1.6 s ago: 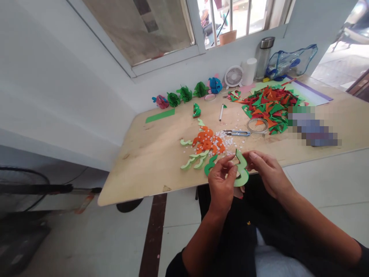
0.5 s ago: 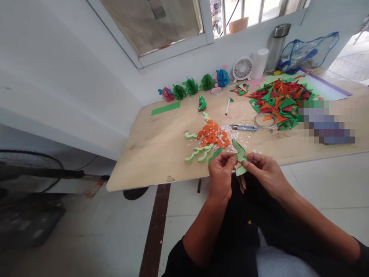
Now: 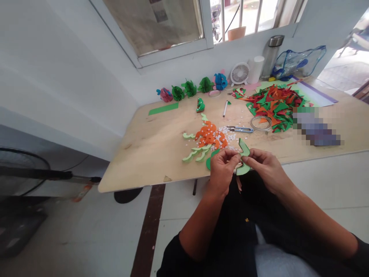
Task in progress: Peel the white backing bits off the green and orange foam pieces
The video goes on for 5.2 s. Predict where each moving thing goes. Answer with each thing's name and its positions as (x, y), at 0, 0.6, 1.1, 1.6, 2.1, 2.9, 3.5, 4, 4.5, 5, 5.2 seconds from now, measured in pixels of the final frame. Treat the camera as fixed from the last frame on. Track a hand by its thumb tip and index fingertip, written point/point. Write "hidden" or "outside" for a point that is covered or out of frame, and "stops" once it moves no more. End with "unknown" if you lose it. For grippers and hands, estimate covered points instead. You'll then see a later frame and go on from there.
layered stack of wavy green and red cutouts: (244, 157) (246, 155) (240, 146) (235, 142) (235, 139) (238, 144) (244, 137) (238, 143) (238, 152) stops
single light green wavy cutout: (204, 118) (204, 118) (204, 118) (204, 118) (204, 118) (203, 118) (218, 133) (222, 135) (227, 136) (231, 138) (231, 138)
left hand: (243, 155)/(241, 157) (243, 169)/(239, 165) (234, 159)/(231, 154) (230, 151)/(229, 151) (235, 145)/(232, 149) (202, 121)/(203, 120) (214, 131)/(212, 131) (236, 132)/(235, 133) (235, 139)/(234, 139) (234, 140)/(238, 139) (235, 139)/(239, 140)
right hand: (241, 158)/(244, 163) (243, 157)/(244, 160) (238, 148)/(235, 149) (232, 142)/(231, 146) (232, 144)/(232, 147) (237, 142)/(240, 152) (242, 135)/(242, 143) (235, 143)/(239, 151) (236, 140)/(236, 149) (239, 142)/(236, 144) (240, 143)/(237, 145)

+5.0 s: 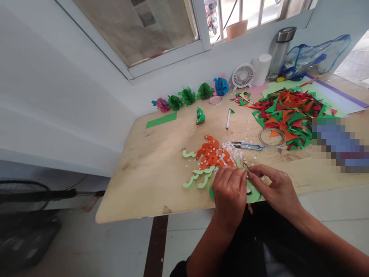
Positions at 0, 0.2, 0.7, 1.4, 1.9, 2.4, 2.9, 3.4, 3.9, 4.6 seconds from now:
layered stack of wavy green and red cutouts: (251, 187) (253, 188) (256, 191) (257, 189) (257, 188) (252, 186) (253, 185) (254, 186) (252, 187) (257, 179)
right hand: (249, 174)/(245, 174) (251, 174)/(247, 176) (252, 176)/(249, 182) (254, 175)/(251, 179) (255, 174)/(252, 177) (250, 174)/(249, 176) (249, 172)/(247, 175) (251, 172)/(249, 177) (248, 173)/(245, 178) (255, 167)/(252, 168)

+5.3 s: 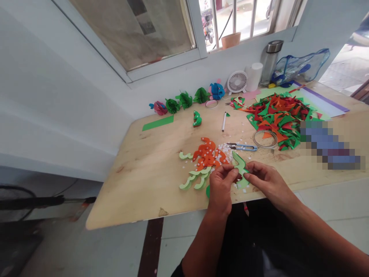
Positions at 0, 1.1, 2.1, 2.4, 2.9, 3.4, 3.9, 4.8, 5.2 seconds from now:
layered stack of wavy green and red cutouts: (240, 169) (241, 163) (241, 164) (241, 164) (249, 157) (245, 154) (240, 153) (244, 153) (245, 155)
left hand: (239, 170)/(236, 170) (240, 174)/(242, 173) (239, 172)/(242, 175) (238, 171)/(241, 174) (232, 165)/(238, 161) (242, 166)/(241, 167) (239, 166)/(237, 164) (236, 170)/(239, 169) (236, 171)/(239, 172)
right hand: (242, 173)/(245, 177) (244, 173)/(245, 174) (243, 172)/(244, 176) (242, 172)/(243, 176) (250, 162)/(251, 163) (247, 158)/(247, 158) (241, 166)/(241, 168) (240, 169)/(245, 175) (240, 171)/(246, 177)

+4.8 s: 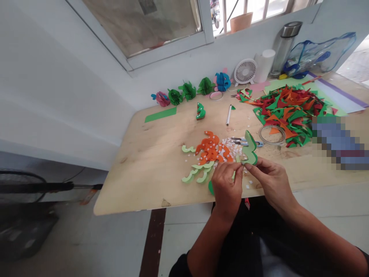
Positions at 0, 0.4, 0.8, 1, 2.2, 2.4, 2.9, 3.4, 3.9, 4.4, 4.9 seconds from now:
layered stack of wavy green and red cutouts: (250, 150) (251, 152) (252, 150) (251, 151) (251, 155) (250, 155) (252, 153) (258, 150) (254, 151) (253, 151) (255, 161)
left hand: (240, 167)/(243, 166) (240, 167)/(243, 168) (242, 166)/(244, 167) (241, 166)/(244, 167) (242, 169)/(248, 169) (241, 169)/(246, 171) (243, 170)/(246, 173) (235, 162)/(238, 162) (247, 167)/(247, 163) (247, 169)/(248, 167) (252, 179)/(250, 177)
right hand: (245, 166)/(250, 172) (244, 168)/(250, 174) (246, 167)/(253, 175) (246, 167)/(249, 173) (249, 169)/(249, 175) (247, 169)/(246, 173) (247, 169)/(249, 174) (253, 164)/(254, 167) (251, 166)/(250, 165) (249, 166)/(250, 168) (257, 170)/(257, 169)

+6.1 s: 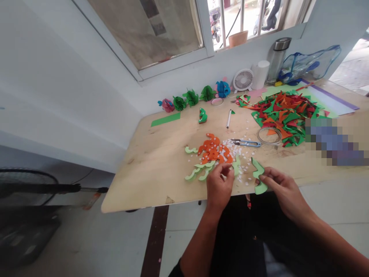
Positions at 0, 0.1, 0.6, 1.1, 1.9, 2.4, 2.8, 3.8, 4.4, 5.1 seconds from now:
layered stack of wavy green and red cutouts: (259, 176) (264, 172) (264, 171) (265, 171) (256, 174) (252, 177) (250, 174) (246, 170) (247, 168) (249, 169)
single light green wavy cutout: (236, 165) (236, 165) (237, 162) (231, 162) (255, 174) (250, 179) (246, 176) (244, 166) (243, 163) (246, 164)
left hand: (234, 172)/(235, 168) (231, 167)/(234, 164) (232, 166)/(234, 164) (226, 161)/(227, 162) (254, 175)/(250, 174) (250, 176)/(247, 177) (248, 172)/(243, 175) (244, 167)/(241, 168) stops
right hand: (258, 175)/(262, 183) (263, 171)/(266, 178) (264, 170)/(266, 175) (265, 170)/(266, 175) (254, 173)/(254, 175) (253, 177)/(254, 181) (249, 178)/(250, 177) (246, 169)/(242, 170) (248, 170)/(250, 155) (251, 172)/(253, 163)

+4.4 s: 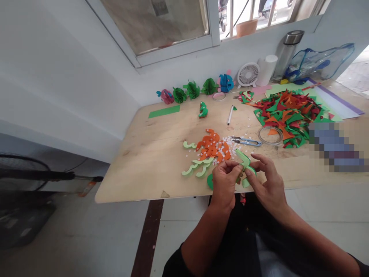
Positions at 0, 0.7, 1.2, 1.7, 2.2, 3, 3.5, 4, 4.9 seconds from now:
layered stack of wavy green and red cutouts: (246, 168) (249, 170) (247, 166) (248, 164) (244, 165) (245, 173) (251, 188) (251, 198) (249, 200)
single light green wavy cutout: (244, 164) (246, 166) (247, 163) (247, 162) (244, 165) (245, 172) (251, 188) (251, 198) (249, 200)
left hand: (244, 166)/(241, 167) (247, 166)/(241, 167) (246, 163)/(242, 164) (245, 163)/(242, 164) (243, 164)/(240, 166) (243, 172)/(239, 172) (252, 185)/(246, 186) (253, 184)/(247, 180) (244, 175)/(243, 179)
right hand: (247, 171)/(251, 155) (250, 173)/(253, 164) (253, 171)/(251, 170) (253, 166)/(253, 169) (249, 166)/(250, 169) (250, 175)/(251, 166) (252, 177)/(251, 175) (249, 185)/(250, 185) (243, 186)/(243, 188)

